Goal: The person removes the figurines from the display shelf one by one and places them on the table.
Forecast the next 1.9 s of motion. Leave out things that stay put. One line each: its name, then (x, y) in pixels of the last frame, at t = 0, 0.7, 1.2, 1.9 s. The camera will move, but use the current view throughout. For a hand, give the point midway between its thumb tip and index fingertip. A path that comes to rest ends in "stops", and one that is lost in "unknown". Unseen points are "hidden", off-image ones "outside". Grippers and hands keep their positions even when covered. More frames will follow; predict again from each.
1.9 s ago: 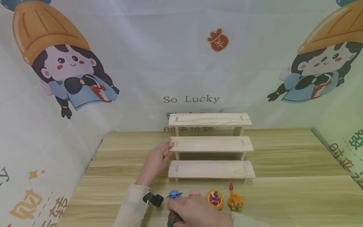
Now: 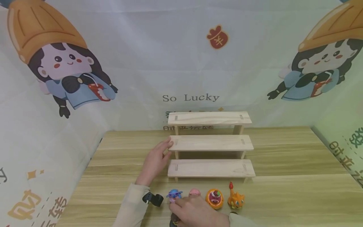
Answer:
right hand: (172, 209) (171, 205) (186, 195) (217, 170)

